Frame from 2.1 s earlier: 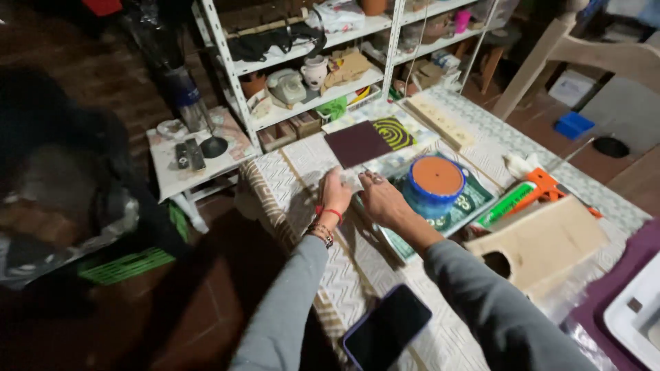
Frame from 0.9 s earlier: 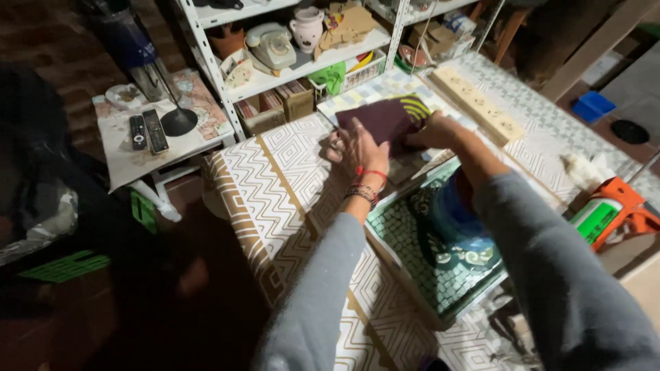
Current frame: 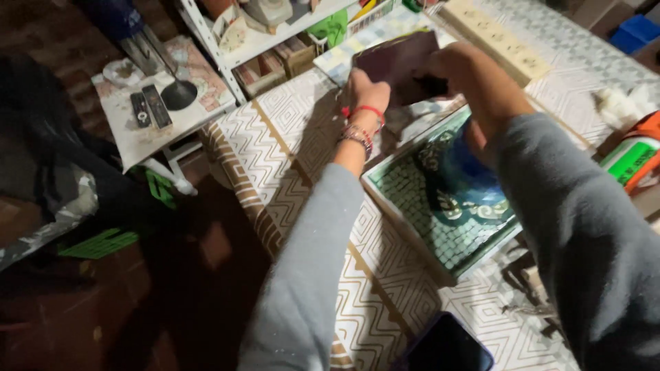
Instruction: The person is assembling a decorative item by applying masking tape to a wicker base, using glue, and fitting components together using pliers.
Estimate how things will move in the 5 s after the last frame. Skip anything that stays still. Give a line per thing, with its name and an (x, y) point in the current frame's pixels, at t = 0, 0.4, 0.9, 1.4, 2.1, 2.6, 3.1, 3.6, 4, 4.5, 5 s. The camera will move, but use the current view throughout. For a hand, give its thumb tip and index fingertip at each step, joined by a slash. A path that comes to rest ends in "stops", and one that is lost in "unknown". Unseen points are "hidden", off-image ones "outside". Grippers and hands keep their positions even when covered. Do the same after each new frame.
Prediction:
plain dark purple glass tile: (400, 70) (450, 38) hidden hidden hidden hidden hidden hidden hidden hidden hidden
green spiral glass tile: (387, 43) outside outside outside outside outside outside stops
left hand: (376, 91)/(368, 86) (401, 71)/(385, 73) outside outside outside outside outside outside outside outside outside
right hand: (419, 71)/(408, 84) (472, 54)/(493, 20) outside outside unknown

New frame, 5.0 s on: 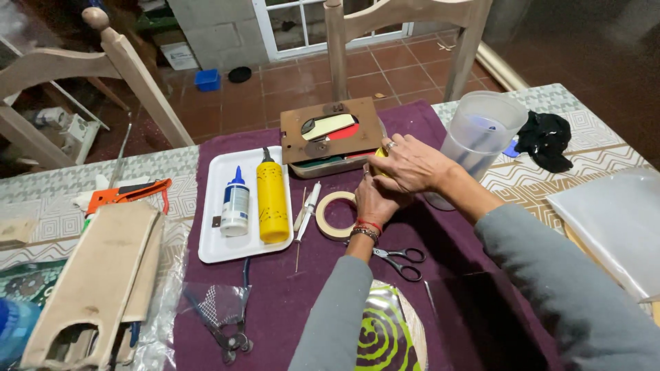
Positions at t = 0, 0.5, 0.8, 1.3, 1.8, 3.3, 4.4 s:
yellow jar lid: (386, 150) (383, 159) (386, 171) (367, 174) (361, 330) (358, 326) (356, 325)
left hand: (402, 191)/(376, 166) (398, 185)/(382, 168) (388, 192)/(379, 172) (385, 216)/(370, 178) (348, 356)/(335, 304) (357, 369)/(341, 310) (356, 367)/(327, 301)
right hand: (378, 177)/(375, 159) (369, 176)/(382, 139) (389, 191)/(390, 154) (377, 211)/(353, 139) outside/(392, 282) outside/(407, 275) (380, 369)/(405, 275)

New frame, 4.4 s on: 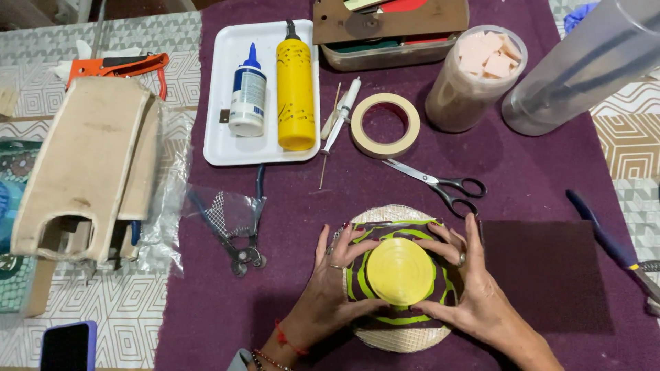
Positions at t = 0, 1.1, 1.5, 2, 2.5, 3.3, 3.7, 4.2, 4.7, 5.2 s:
yellow jar lid: (400, 271) (400, 272) (400, 271) (399, 272) (400, 273) (401, 273) (402, 266) (398, 290) (399, 277) (398, 273)
left hand: (387, 306)/(361, 235) (386, 304)/(371, 242) (387, 305)/(367, 238) (387, 305)/(364, 235) (387, 306)/(363, 234) (388, 306)/(363, 234) (381, 291)/(374, 265) (353, 269)/(355, 247) (393, 311)/(372, 247) (387, 305)/(363, 238)
right hand: (413, 309)/(468, 213) (415, 309)/(459, 211) (414, 311)/(460, 212) (414, 311)/(457, 212) (415, 312)/(456, 212) (415, 312)/(444, 215) (430, 293)/(443, 239) (433, 290)/(424, 283) (422, 269)/(430, 243) (446, 265)/(457, 221)

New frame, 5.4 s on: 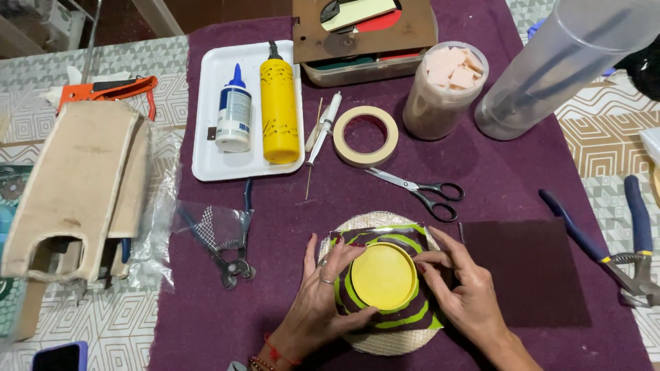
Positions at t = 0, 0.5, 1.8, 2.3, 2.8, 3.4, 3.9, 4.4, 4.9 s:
yellow jar lid: (384, 276) (383, 279) (382, 275) (372, 275) (372, 273) (381, 278) (379, 279) (375, 283) (368, 294)
left hand: (375, 309)/(345, 242) (375, 310)/(345, 240) (374, 307)/(365, 298) (350, 291)/(350, 291) (362, 297)/(354, 291) (377, 309)/(366, 301) (380, 309)/(339, 244) (380, 313)/(342, 244) (365, 324)/(337, 246)
right hand: (426, 271)/(433, 228) (424, 272)/(425, 235) (427, 274)/(416, 252) (418, 288)/(414, 257) (421, 284)/(415, 254) (418, 279)/(410, 259) (420, 278)/(412, 258) (421, 281)/(412, 260) (427, 267)/(422, 249)

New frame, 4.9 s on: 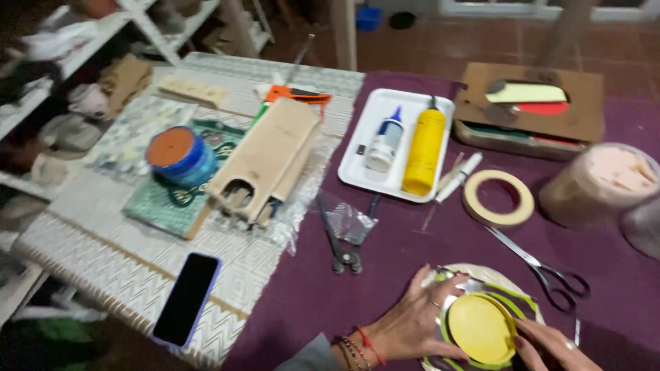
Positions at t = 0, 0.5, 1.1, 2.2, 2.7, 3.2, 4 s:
yellow jar lid: (482, 328) (484, 310) (475, 319) stops
large clear plastic bag: (299, 206) (299, 206) (296, 191) (379, 179) (469, 209) (485, 218) (457, 218)
small clear plastic bag: (349, 222) (349, 222) (349, 222) (349, 222) (349, 222) (426, 207) (427, 180)
left hand: (462, 356)/(462, 275) (286, 205)/(286, 189) (275, 219)/(277, 193) (347, 198)/(343, 167) (394, 249)/(408, 223) (430, 238)/(428, 213) (439, 204)/(441, 198)
right hand: (518, 343)/(520, 323) (485, 319)/(477, 286) (342, 220)/(347, 190) (418, 208)/(425, 178) (478, 203)/(487, 178) (483, 192)/(494, 155) (471, 200)/(469, 194)

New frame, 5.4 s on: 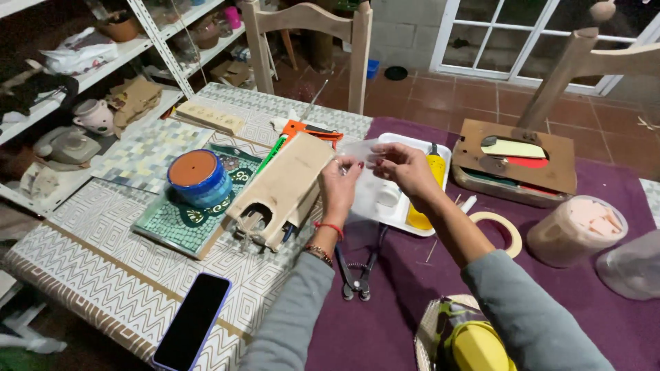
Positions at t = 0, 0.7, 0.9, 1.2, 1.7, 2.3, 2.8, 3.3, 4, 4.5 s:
large clear plastic bag: (363, 191) (371, 200) (349, 217) (356, 226) (356, 226) hidden hidden hidden hidden hidden
beige fabric tool bag: (284, 188) (284, 188) (284, 188) (290, 189) (324, 228) (358, 231) (336, 230) (335, 227) (345, 222) (348, 213)
blue-handled pliers: hidden hidden hidden hidden (331, 224) (370, 240) (346, 246) (351, 271) (391, 254) (452, 286)
left hand: (361, 169)/(359, 168) (365, 189)/(362, 182) (319, 214)/(315, 202) (259, 234)/(262, 232) (340, 181)/(332, 184) (366, 217)/(380, 196) (352, 208)/(352, 193) (363, 207)/(378, 207) (355, 198)/(371, 190) (342, 187)/(353, 178)
right hand: (380, 165)/(374, 150) (395, 196)/(388, 187) (384, 208)/(376, 199) (356, 258)/(349, 247) (348, 271)/(345, 240) (425, 300)/(414, 260) (368, 272)/(359, 250) (373, 240)/(365, 236) (394, 277)/(393, 247) (496, 316)/(492, 286)

